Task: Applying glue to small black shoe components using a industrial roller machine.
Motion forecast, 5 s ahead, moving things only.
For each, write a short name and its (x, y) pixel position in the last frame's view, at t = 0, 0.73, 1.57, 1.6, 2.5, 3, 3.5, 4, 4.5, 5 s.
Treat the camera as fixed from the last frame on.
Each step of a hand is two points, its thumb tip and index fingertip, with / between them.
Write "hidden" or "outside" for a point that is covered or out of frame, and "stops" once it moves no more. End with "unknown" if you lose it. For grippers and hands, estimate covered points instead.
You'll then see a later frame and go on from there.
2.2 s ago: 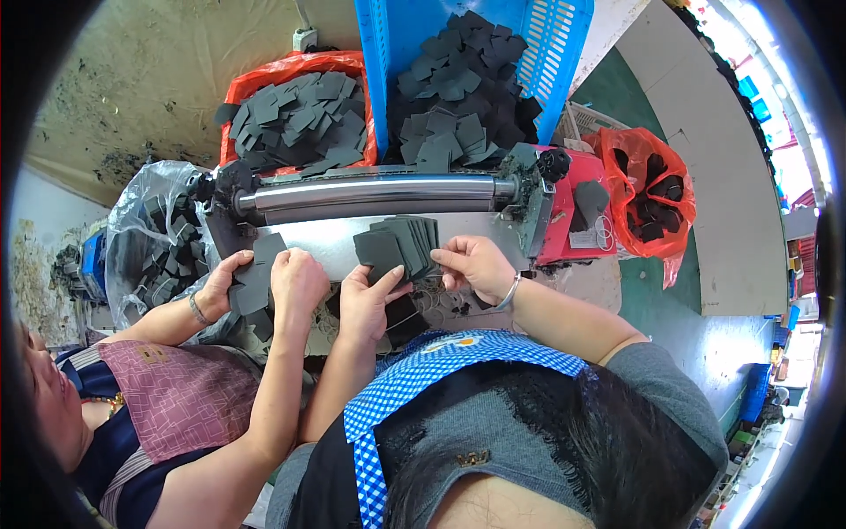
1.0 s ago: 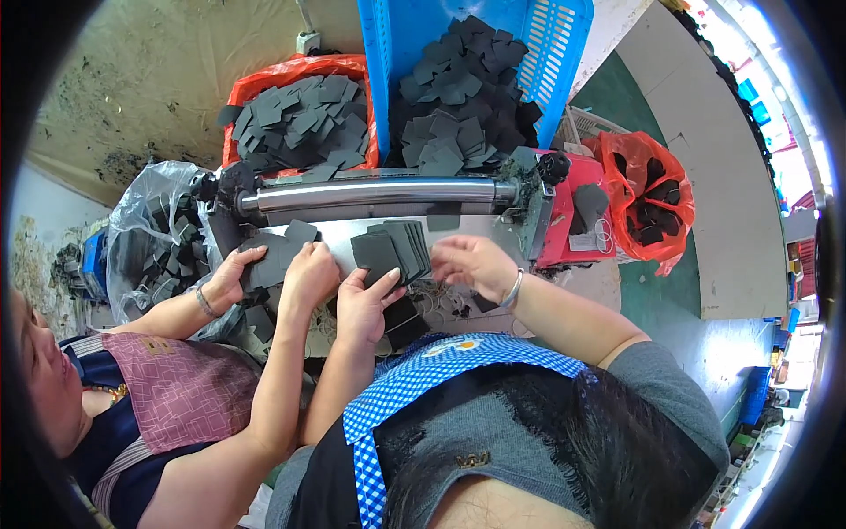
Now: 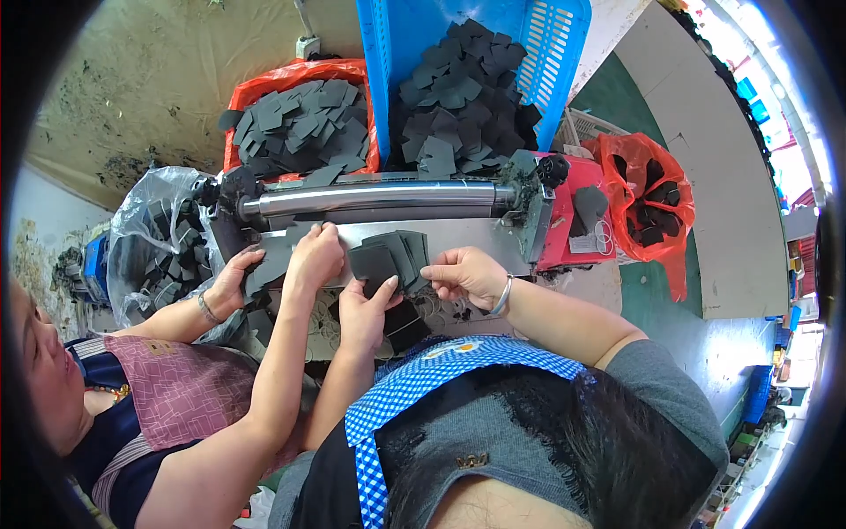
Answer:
small stack of black shoe pieces: (389, 261) (374, 259) (375, 254) (378, 254) (393, 266) (386, 263) (397, 265) (407, 263) (402, 263) (400, 263)
right hand: (429, 267)/(435, 274) (446, 246)/(448, 257) (447, 237)/(445, 248) (447, 233)/(445, 244) (436, 266)/(435, 275) (443, 248)/(442, 257) (429, 269)/(426, 271) (441, 263)/(435, 265) (428, 270)/(429, 276) (435, 263)/(438, 273)

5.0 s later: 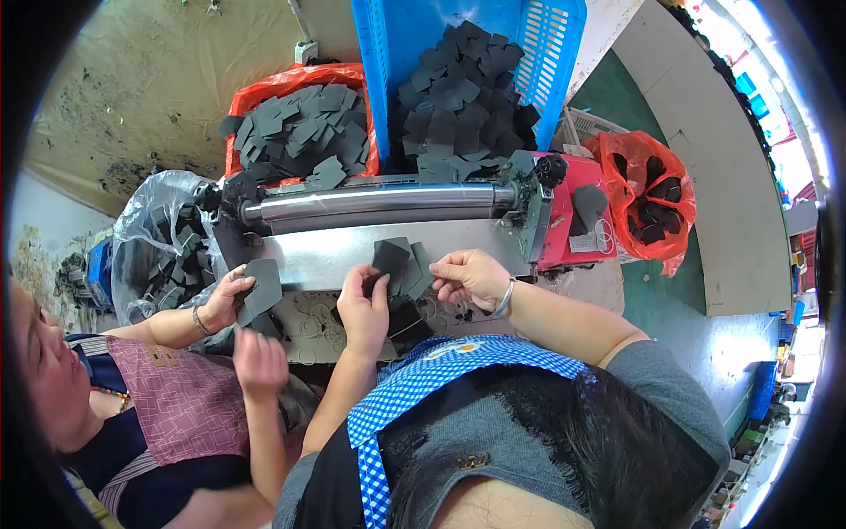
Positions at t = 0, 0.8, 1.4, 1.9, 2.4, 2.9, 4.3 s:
thick stack of black shoe pieces: (590, 205) (590, 205) (590, 205) (590, 205) (590, 205) (590, 205) (422, 266)
left hand: (387, 277)/(380, 273) (405, 271)/(404, 276) (395, 278)/(392, 285) (393, 286)/(390, 290) (389, 292)/(389, 292) (391, 286)/(389, 287) (438, 272)/(430, 251)
right hand: (435, 265)/(439, 274) (421, 276)/(424, 286) (442, 225)/(442, 241) (426, 179)/(451, 165) (441, 60)/(470, 42) (599, 183)/(617, 175) (466, 293)/(468, 281)

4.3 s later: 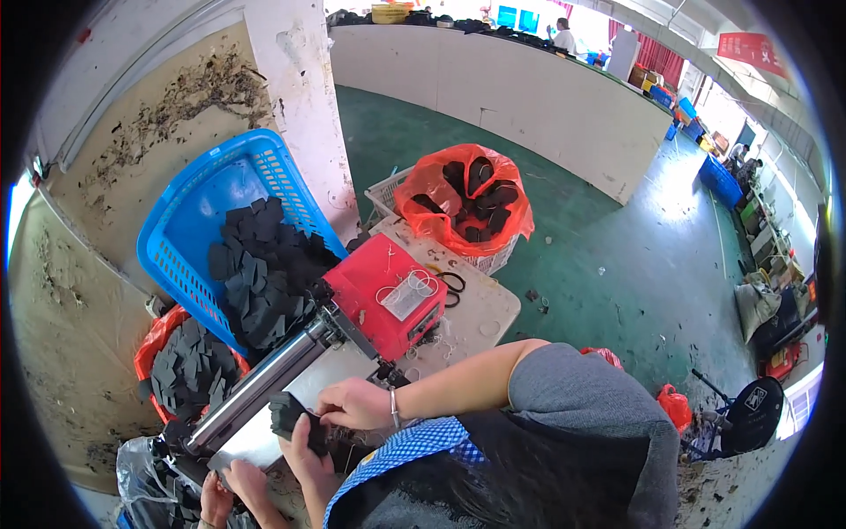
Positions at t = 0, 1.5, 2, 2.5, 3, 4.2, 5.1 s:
thick stack of black shoe pieces: (296, 422) (281, 449) (288, 439) stops
left hand: (303, 420)/(294, 409) (293, 453)/(289, 441) (293, 445)/(290, 432) stops
right hand: (331, 421)/(326, 412) (318, 387)/(324, 394) (304, 415)/(314, 415) (307, 416)/(317, 413) (307, 411)/(317, 410) (307, 386)/(314, 390) (310, 417)/(320, 416)

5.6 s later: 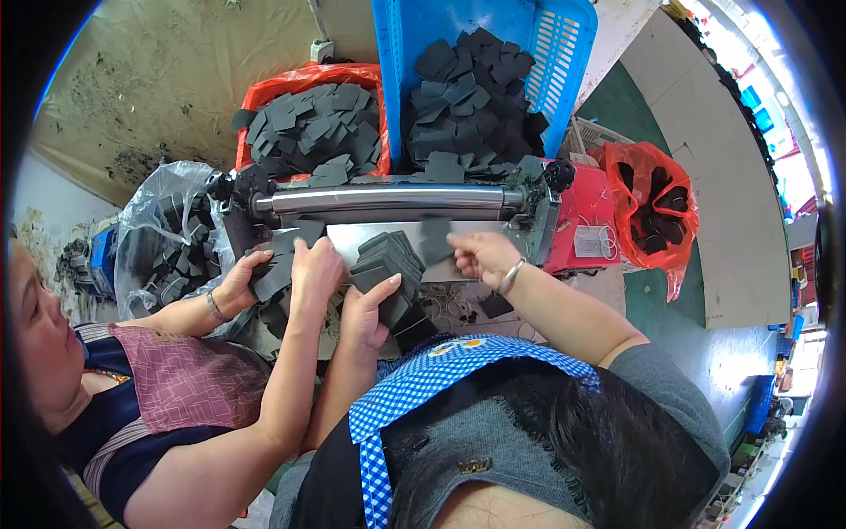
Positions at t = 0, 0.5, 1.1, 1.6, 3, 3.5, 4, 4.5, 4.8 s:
left hand: (398, 279)/(396, 261) (403, 284)/(402, 266) (404, 285)/(406, 267) (400, 283)/(398, 265) (395, 286)/(391, 267) (407, 292)/(407, 272) (404, 287)/(401, 270) (400, 284)/(399, 268) (407, 287)/(410, 271)
right hand: (450, 237)/(454, 244) (434, 262)/(443, 265) (436, 267)/(443, 272) (447, 246)/(449, 252) (461, 236)/(462, 243) (439, 257)/(439, 264) (438, 251)/(440, 258) (461, 231)/(459, 240) (433, 274)/(434, 271)

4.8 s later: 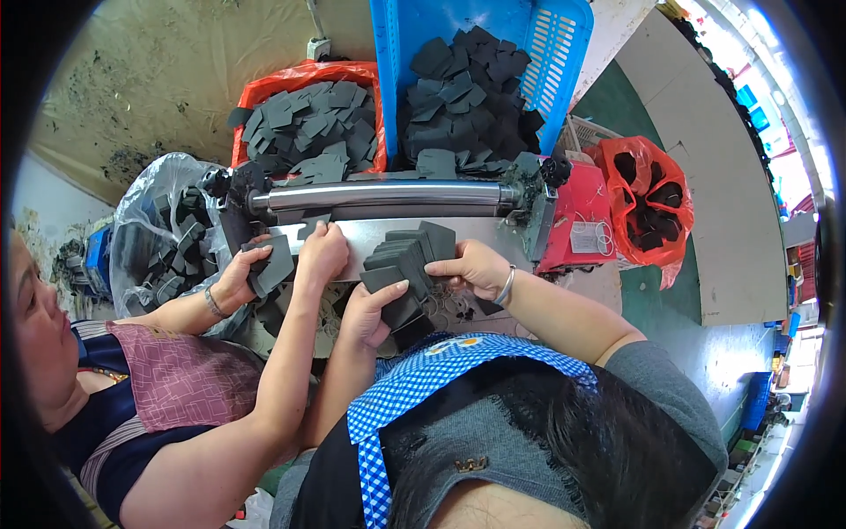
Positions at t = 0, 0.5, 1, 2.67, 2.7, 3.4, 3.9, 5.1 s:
left hand: (405, 283)/(407, 267) (398, 279)/(395, 262) (397, 279)/(394, 264) (407, 279)/(408, 264) (407, 278)/(407, 264) (404, 274)/(403, 260) (393, 272)/(388, 257) (396, 272)/(390, 257)
right hand: (430, 270)/(431, 267) (440, 240)/(439, 249) (445, 232)/(445, 240) (431, 266)/(431, 267) (431, 265)/(432, 267) (435, 259)/(441, 263) (458, 228)/(457, 237) (452, 245)/(449, 251)

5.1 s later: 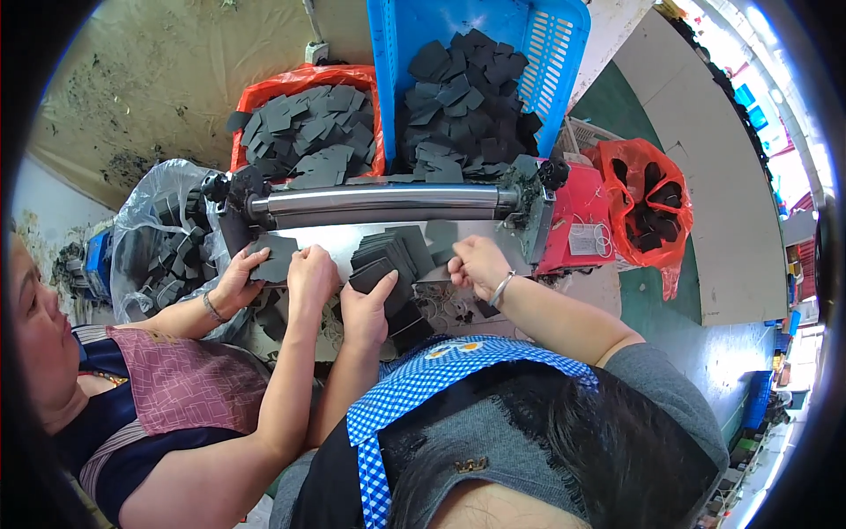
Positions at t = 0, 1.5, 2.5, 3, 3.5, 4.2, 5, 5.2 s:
thick stack of black shoe pieces: (390, 263) (399, 261) (392, 263) (399, 265) (404, 266) (403, 261) (411, 267) (422, 272)
right hand: (451, 248)/(448, 254) (427, 268)/(431, 269) (440, 246)/(443, 253) (430, 261)/(431, 262) (441, 259)/(441, 261) (431, 266)/(437, 272) (448, 236)/(449, 244) (436, 261)/(444, 268)

